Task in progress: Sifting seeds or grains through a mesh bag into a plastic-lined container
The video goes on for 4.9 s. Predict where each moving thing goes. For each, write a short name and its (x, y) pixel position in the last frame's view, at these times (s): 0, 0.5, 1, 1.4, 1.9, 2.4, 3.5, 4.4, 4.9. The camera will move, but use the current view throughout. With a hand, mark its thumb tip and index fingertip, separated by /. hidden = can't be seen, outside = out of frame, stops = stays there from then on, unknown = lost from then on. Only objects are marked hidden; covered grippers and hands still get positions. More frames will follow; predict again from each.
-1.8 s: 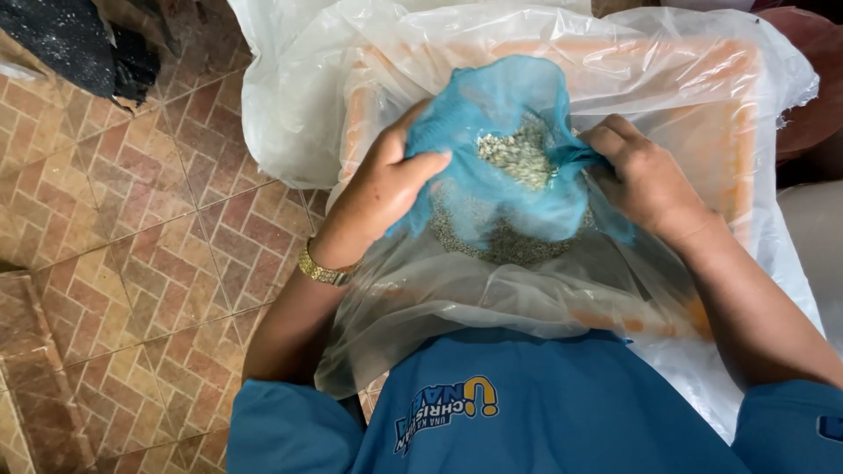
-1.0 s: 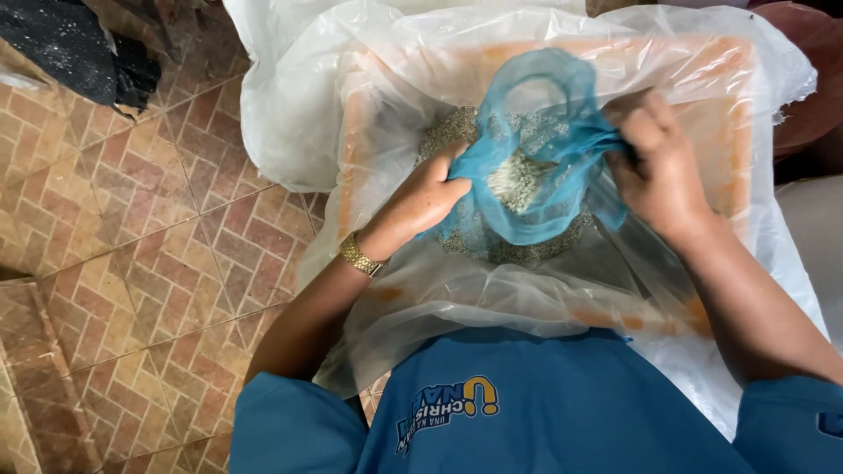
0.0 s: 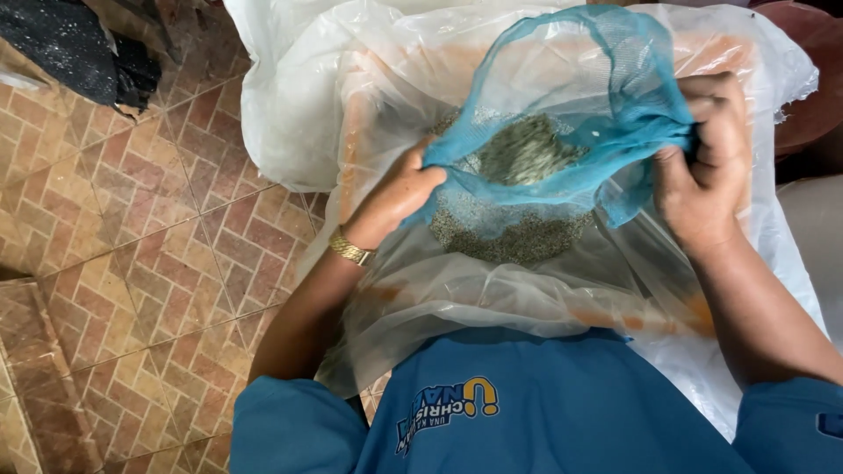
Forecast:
blue mesh bag with grains: (564, 132) (549, 142) (554, 144) (530, 158) (514, 168) (550, 134) (535, 161) (529, 167) (547, 161)
left hand: (444, 179)/(459, 144) (453, 185)/(463, 183) (457, 189)/(460, 184) (469, 173)/(489, 133) (465, 174)/(486, 115) (455, 166)/(478, 124) (467, 196)/(468, 130) (492, 191)/(503, 102) (476, 205)/(476, 138)
right hand: (656, 120)/(658, 125) (655, 142)/(643, 106) (667, 139)/(659, 98) (611, 161)/(592, 119) (592, 174)/(568, 134) (640, 131)/(642, 118) (608, 162)/(600, 147) (606, 171)/(585, 149) (613, 157)/(607, 136)

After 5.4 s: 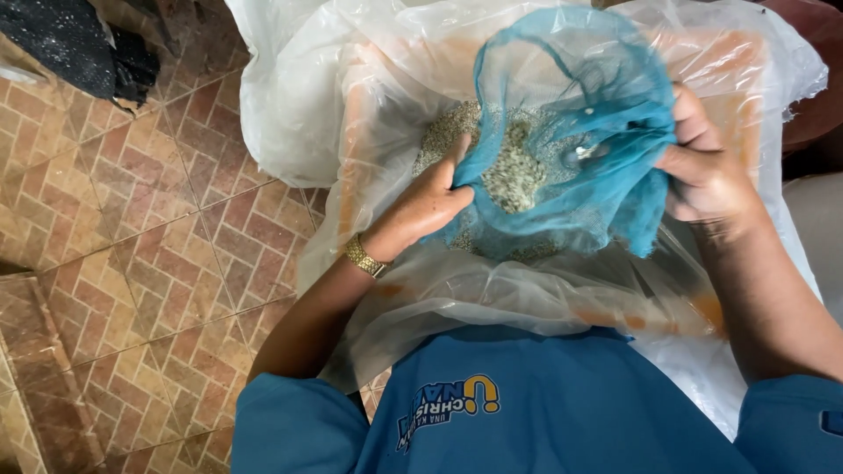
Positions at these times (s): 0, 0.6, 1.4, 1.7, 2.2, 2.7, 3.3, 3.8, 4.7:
blue mesh bag with grains: (560, 142) (540, 152) (554, 141) (525, 168) (514, 180) (513, 183) (516, 162) (519, 162) (544, 152)
left hand: (470, 188)/(470, 126) (468, 190)/(490, 152) (468, 178)/(475, 140) (470, 172)/(483, 125) (455, 212)/(484, 122) (467, 186)/(492, 125) (423, 162)/(427, 143) (448, 149)/(461, 142) (455, 158)/(464, 149)
right hand: (648, 151)/(646, 115) (618, 151)/(616, 141) (635, 135)/(631, 115) (605, 173)/(581, 159) (598, 182)/(575, 162) (594, 200)/(573, 185) (604, 185)/(590, 165) (598, 162)/(587, 159) (626, 177)/(623, 159)

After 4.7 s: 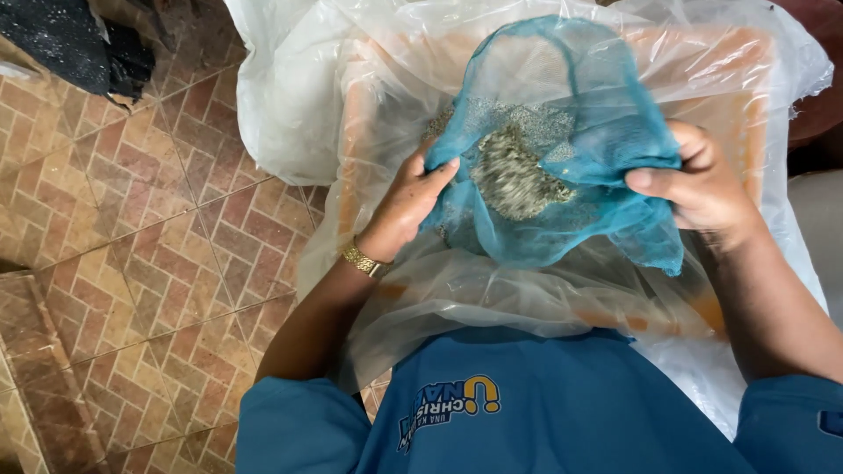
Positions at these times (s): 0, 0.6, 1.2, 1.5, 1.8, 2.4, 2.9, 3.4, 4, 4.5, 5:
blue mesh bag with grains: (547, 153) (519, 167) (544, 159) (559, 159) (536, 173) (538, 168) (555, 164) (520, 165) (578, 159) (534, 162) (538, 171)
left hand: (456, 158)/(465, 149) (461, 149)/(447, 164) (471, 175)/(479, 155) (482, 181)/(490, 143) (483, 172)/(501, 130) (475, 181)/(492, 128) (489, 178)/(497, 132) (472, 153)/(498, 92) (488, 197)/(503, 155) (486, 162)/(510, 119) (481, 184)/(501, 131)
right hand: (630, 178)/(627, 161) (584, 170)/(594, 173) (611, 161)/(626, 161) (622, 167)/(635, 159) (590, 164)/(621, 170) (598, 160)/(623, 167) (602, 161)/(650, 177) (587, 159)/(604, 148) (634, 166)/(670, 173) (595, 154)/(606, 144) (596, 153)/(623, 154)

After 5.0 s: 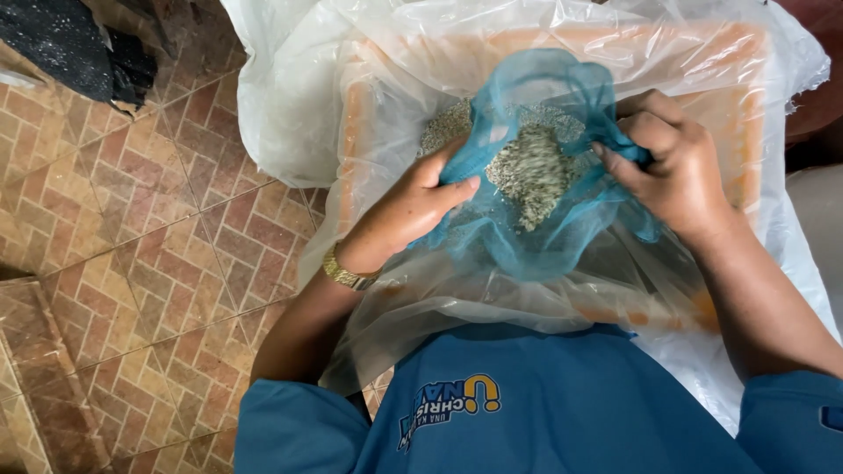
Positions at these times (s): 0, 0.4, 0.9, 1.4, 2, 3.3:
blue mesh bag with grains: (537, 166) (564, 153) (522, 140) (534, 129) (610, 148) (593, 93)
left hand: (481, 179)/(499, 127) (483, 181)/(498, 136) (480, 125)/(503, 64) (437, 104)/(449, 83) (621, 198)/(599, 122) (567, 86)/(571, 66)
right hand: (595, 148)/(622, 148) (620, 154)/(662, 169) (591, 144)/(613, 137) (629, 113)/(671, 136) (606, 144)/(630, 157) (648, 136)/(647, 131)

